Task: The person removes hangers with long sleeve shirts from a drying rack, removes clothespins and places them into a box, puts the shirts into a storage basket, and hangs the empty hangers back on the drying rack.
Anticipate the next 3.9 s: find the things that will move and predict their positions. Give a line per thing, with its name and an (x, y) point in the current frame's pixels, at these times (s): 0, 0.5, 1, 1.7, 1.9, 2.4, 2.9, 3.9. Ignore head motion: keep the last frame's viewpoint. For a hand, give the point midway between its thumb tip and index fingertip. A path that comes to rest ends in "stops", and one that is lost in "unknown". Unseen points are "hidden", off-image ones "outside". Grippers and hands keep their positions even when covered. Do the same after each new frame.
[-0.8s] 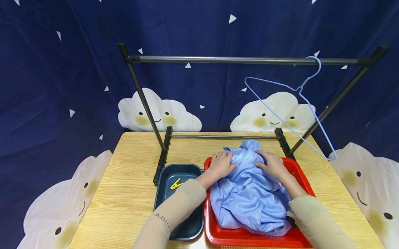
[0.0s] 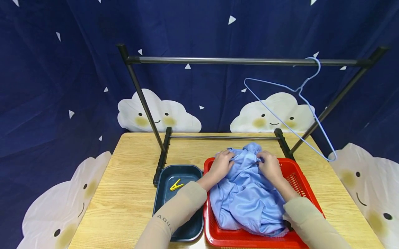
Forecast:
light blue shirt: (248, 192) (249, 190) (251, 189) (253, 197) (253, 199) (254, 200) (254, 202) hidden
left hand: (236, 159) (235, 157) (238, 160) (245, 181) (245, 185) (244, 194) (242, 200) unknown
right hand: (261, 160) (260, 162) (268, 167) (276, 190) (276, 195) (273, 202) (268, 205) unknown

